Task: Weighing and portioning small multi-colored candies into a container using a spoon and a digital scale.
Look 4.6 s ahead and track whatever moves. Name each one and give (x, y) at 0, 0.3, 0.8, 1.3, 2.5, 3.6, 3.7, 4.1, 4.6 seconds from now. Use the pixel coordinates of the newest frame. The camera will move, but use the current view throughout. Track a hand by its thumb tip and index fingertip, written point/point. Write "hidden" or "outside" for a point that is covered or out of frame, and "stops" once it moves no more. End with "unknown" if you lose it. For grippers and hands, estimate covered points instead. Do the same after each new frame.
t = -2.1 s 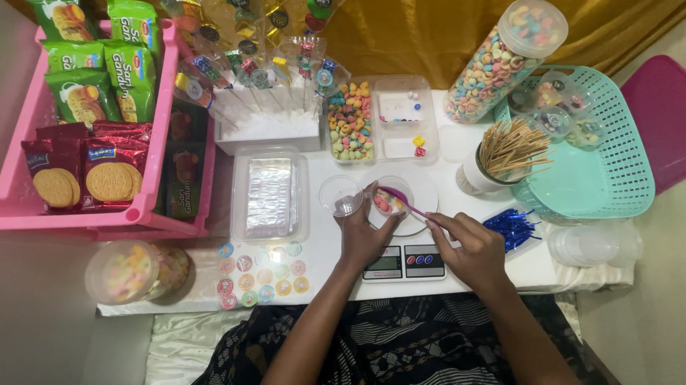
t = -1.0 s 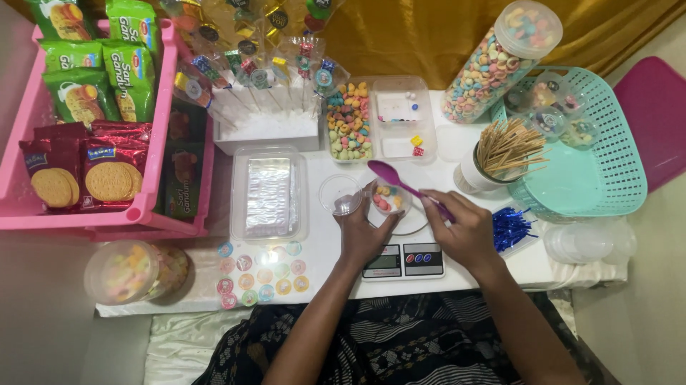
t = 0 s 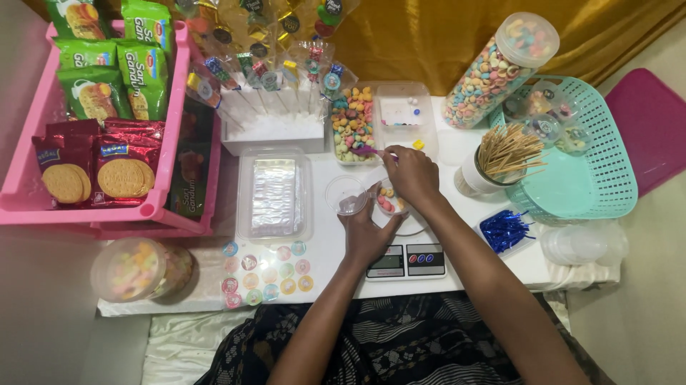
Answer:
purple plastic spoon: (377, 152) (378, 150) (381, 148) (392, 147) (419, 204) (417, 209) (417, 208) (406, 162) (381, 114)
right hand: (386, 154)/(387, 154) (393, 155)/(390, 156) (394, 150)/(389, 152) (406, 152)/(402, 156) (437, 217)/(440, 213) (435, 220)/(439, 218) (438, 220)/(441, 217) (417, 171)/(424, 169) (392, 129)/(393, 123)

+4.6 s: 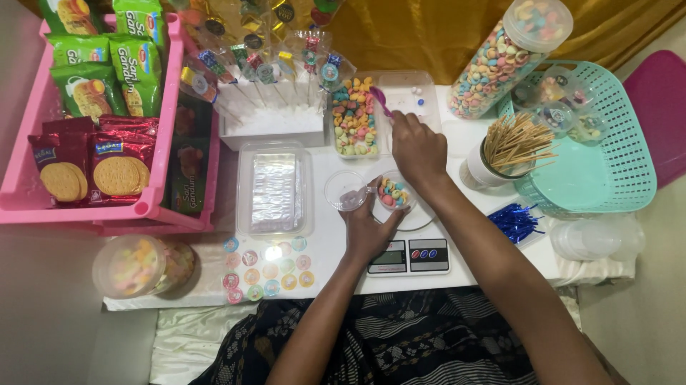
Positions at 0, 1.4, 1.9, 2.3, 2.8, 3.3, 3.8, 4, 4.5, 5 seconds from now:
purple plastic spoon: (384, 106) (379, 102) (376, 102) (375, 104) (377, 105) (387, 110) (431, 188) (425, 196) stops
right hand: (395, 122)/(396, 115) (395, 107)/(392, 112) (394, 111)/(388, 116) (392, 107)/(387, 111) (395, 112)/(388, 117) (412, 120)/(404, 128) (458, 196)/(451, 198) (451, 204)/(449, 200) (458, 210)/(455, 206) (455, 208)/(454, 205)

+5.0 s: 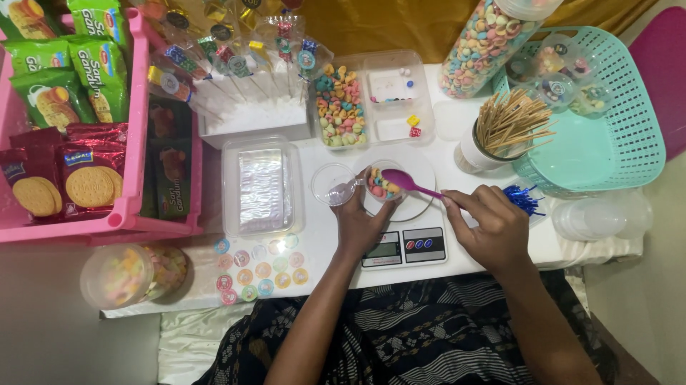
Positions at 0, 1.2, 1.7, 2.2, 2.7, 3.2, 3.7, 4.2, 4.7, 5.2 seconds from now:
purple plastic spoon: (415, 187) (345, 110) (365, 127) (361, 121) (361, 120) (360, 118) (375, 122) (419, 179) stops
right hand: (445, 198)/(444, 194) (373, 119)/(361, 116) (386, 134)/(381, 129) (378, 127)/(372, 124) (382, 126)/(373, 126) (377, 125)/(369, 128) (403, 135)/(393, 135) (447, 189)/(439, 186) (446, 193)/(440, 188) (446, 196)/(441, 190)

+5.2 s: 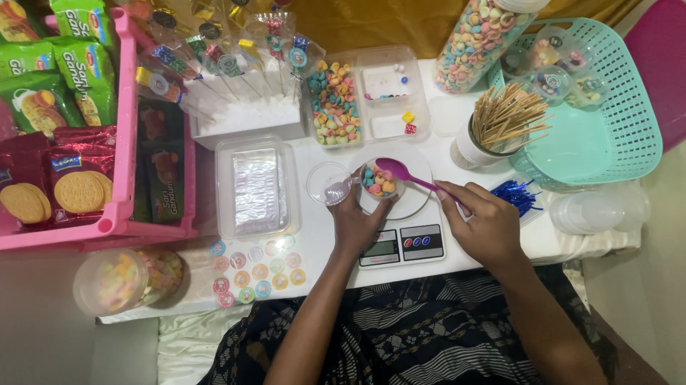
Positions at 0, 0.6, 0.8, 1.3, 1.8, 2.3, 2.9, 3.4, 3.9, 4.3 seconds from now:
purple plastic spoon: (414, 179) (420, 178) (412, 184) (409, 182) (406, 150) (360, 105) (354, 100) (356, 103) (384, 127) (416, 181)
right hand: (441, 193)/(436, 188) (449, 191)/(447, 186) (442, 195)/(441, 190) (436, 198)/(434, 192) (430, 162)/(428, 158) (374, 113)/(375, 117) (368, 110)/(362, 113) (374, 110)/(369, 115) (415, 139)/(404, 141) (446, 189)/(436, 192)

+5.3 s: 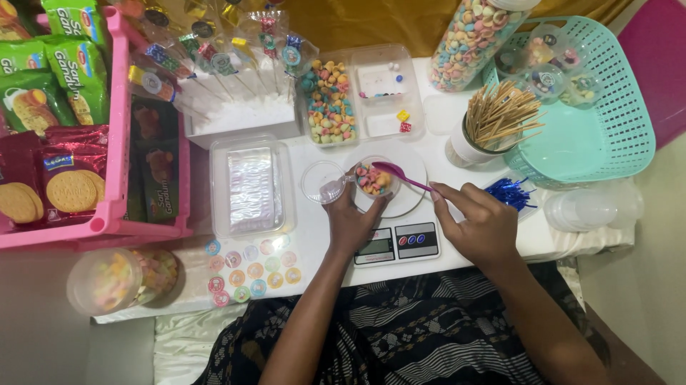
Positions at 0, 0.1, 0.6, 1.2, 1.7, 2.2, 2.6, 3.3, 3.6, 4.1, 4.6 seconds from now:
purple plastic spoon: (406, 180) (408, 178) (405, 183) (397, 184) (400, 180) (402, 181) (398, 184) (406, 177) (398, 182) (420, 179) (418, 192)
right hand: (435, 192)/(434, 187) (436, 192)/(435, 187) (432, 194)/(431, 192) (420, 195)/(421, 192) (425, 194)/(426, 190) (428, 195)/(428, 190) (421, 200)/(420, 193) (432, 193)/(430, 185) (425, 198)/(423, 190) (447, 193)/(445, 188) (446, 198)/(447, 195)

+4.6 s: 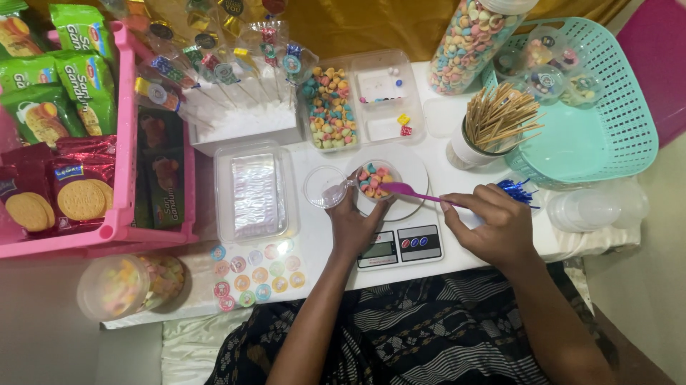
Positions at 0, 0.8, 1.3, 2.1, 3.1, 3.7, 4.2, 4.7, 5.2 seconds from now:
purple plastic spoon: (418, 195) (417, 196) (414, 197) (402, 190) (405, 186) (427, 178) (414, 189) (410, 195) (409, 198)
right hand: (447, 199)/(447, 197) (444, 201)/(446, 201) (445, 201)/(446, 200) (431, 200)/(430, 196) (436, 197)/(432, 194) (454, 188)/(454, 186) (439, 201)/(439, 199) (432, 209)/(432, 205) (426, 212)/(426, 208)

